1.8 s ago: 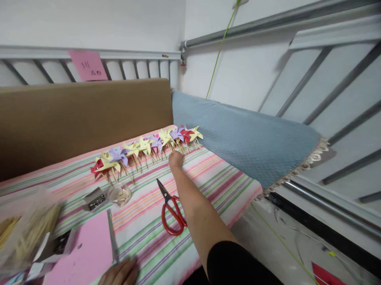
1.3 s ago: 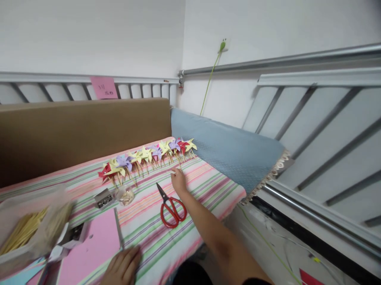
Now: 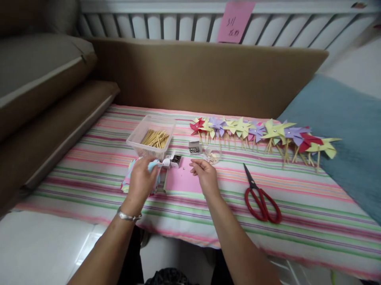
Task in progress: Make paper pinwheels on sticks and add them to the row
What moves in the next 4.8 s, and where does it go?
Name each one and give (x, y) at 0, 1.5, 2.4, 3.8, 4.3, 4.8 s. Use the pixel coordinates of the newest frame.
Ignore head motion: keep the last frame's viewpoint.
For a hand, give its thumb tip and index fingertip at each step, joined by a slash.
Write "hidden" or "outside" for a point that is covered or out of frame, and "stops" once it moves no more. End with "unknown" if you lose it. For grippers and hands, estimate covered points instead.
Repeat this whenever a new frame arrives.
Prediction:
light blue paper square: (153, 165) (146, 168) (210, 176) (203, 175) stops
left hand: (156, 166)/(157, 161) (141, 171)/(142, 177) (199, 165)/(201, 164) (204, 167)/(201, 166) (207, 170)/(205, 167) (208, 174)/(205, 168)
right hand: (193, 163)/(191, 161) (192, 173)/(188, 172) (220, 173)/(219, 158) (209, 165)/(207, 168) (212, 165)/(213, 171) (213, 164)/(213, 168)

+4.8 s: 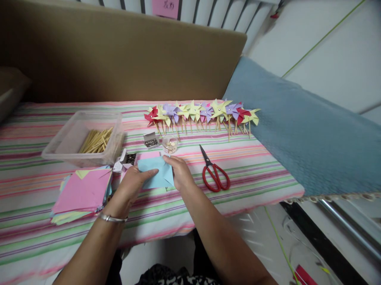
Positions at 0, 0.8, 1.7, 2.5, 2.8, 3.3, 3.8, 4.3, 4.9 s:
red-handled scissors: (212, 169) (212, 169) (212, 169) (212, 169) (212, 169) (211, 172) (210, 169) (193, 168) (180, 163)
light blue paper square: (156, 173) (157, 174) (154, 173) (151, 169) (143, 164) (131, 159) (139, 165) (152, 173) (157, 159)
left hand: (160, 169)/(158, 162) (161, 171)/(159, 167) (158, 171)/(158, 166) (153, 165)/(151, 162) (143, 160)/(141, 156) (133, 155)/(128, 151) (140, 161)/(138, 157) (154, 168)/(153, 164) (155, 163)/(157, 159)
right hand: (163, 157)/(164, 161) (166, 152)/(164, 160) (158, 160)/(159, 160) (173, 148)/(166, 152) (195, 151)/(193, 147) (211, 168)/(217, 161) (211, 174)/(215, 159) (181, 173)/(186, 152) (167, 162)/(175, 152)

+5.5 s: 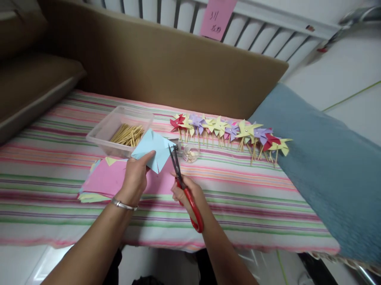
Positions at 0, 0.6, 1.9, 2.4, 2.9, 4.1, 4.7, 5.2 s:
red-handled scissors: (183, 188) (174, 199) (171, 196) (170, 196) (170, 196) (236, 180) (199, 180) (177, 194)
light blue paper square: (154, 150) (148, 148) (150, 148) (150, 148) (150, 148) (188, 170) (162, 153) (154, 146)
left hand: (156, 150)/(153, 145) (151, 148)/(147, 144) (153, 149)/(149, 145) (153, 149)/(149, 145) (152, 149)/(149, 146) (181, 165)/(182, 165) (164, 153)/(160, 148) (154, 148)/(151, 145)
right hand: (171, 187)/(170, 174) (159, 196)/(159, 191) (158, 196)/(158, 188) (158, 194)/(159, 189) (159, 196)/(160, 191) (198, 175)/(201, 168) (183, 180)/(187, 168) (165, 194)/(164, 191)

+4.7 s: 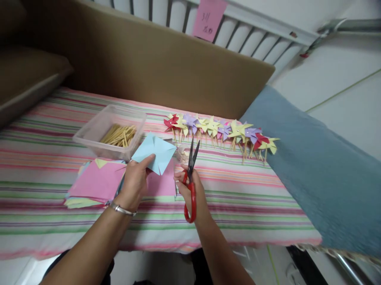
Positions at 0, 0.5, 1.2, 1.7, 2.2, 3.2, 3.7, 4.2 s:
red-handled scissors: (190, 180) (171, 197) (170, 197) (169, 197) (169, 197) (167, 202) (206, 179) (196, 180)
light blue paper square: (155, 154) (146, 147) (146, 147) (146, 148) (145, 148) (137, 143) (163, 165) (178, 169)
left hand: (156, 153)/(153, 148) (146, 148)/(144, 145) (146, 149)/(144, 144) (146, 149)/(143, 144) (146, 149)/(143, 144) (139, 145)/(136, 143) (161, 164)/(162, 158) (171, 163)/(171, 165)
right hand: (177, 180)/(180, 167) (158, 196)/(157, 192) (155, 196)/(156, 194) (155, 196)/(156, 195) (153, 196)/(155, 195) (160, 208)/(153, 196) (199, 174)/(197, 167) (184, 177)/(187, 167)

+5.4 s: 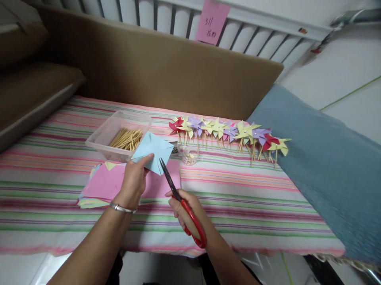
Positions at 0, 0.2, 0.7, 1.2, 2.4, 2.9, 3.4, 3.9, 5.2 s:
red-handled scissors: (181, 203) (180, 203) (178, 201) (177, 201) (197, 195) (207, 186) (203, 184) (194, 200) (189, 205)
light blue paper square: (153, 153) (152, 152) (154, 153) (155, 153) (153, 153) (180, 182) (176, 170) (163, 162) (160, 160)
left hand: (154, 153)/(152, 149) (154, 154)/(152, 150) (155, 154)/(153, 150) (156, 155)/(152, 149) (153, 153)/(151, 148) (183, 179)/(181, 178) (181, 172)/(177, 167) (166, 164)/(163, 160) (161, 162)/(158, 154)
right hand: (168, 197)/(166, 197) (168, 199)/(166, 200) (166, 198)/(165, 199) (165, 198)/(164, 201) (186, 189)/(186, 181) (191, 185)/(195, 175) (190, 182)/(193, 172) (182, 198)/(179, 195) (175, 205)/(175, 205)

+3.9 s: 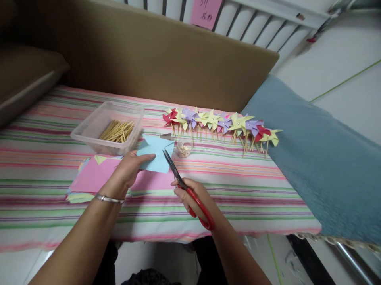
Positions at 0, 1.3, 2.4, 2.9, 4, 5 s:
red-handled scissors: (186, 190) (180, 195) (217, 177) stops
light blue paper square: (155, 154) (151, 152) (148, 144) (174, 156) (164, 157) (171, 161)
left hand: (158, 155)/(155, 152) (153, 153)/(149, 146) (148, 147)/(146, 142) (171, 157)/(174, 155) (166, 157)/(164, 155) (173, 163)/(171, 159)
right hand: (174, 189)/(172, 187) (167, 195)/(167, 196) (212, 177)/(215, 171) (182, 159)/(180, 159) (171, 175)/(161, 170) (175, 167)/(174, 169)

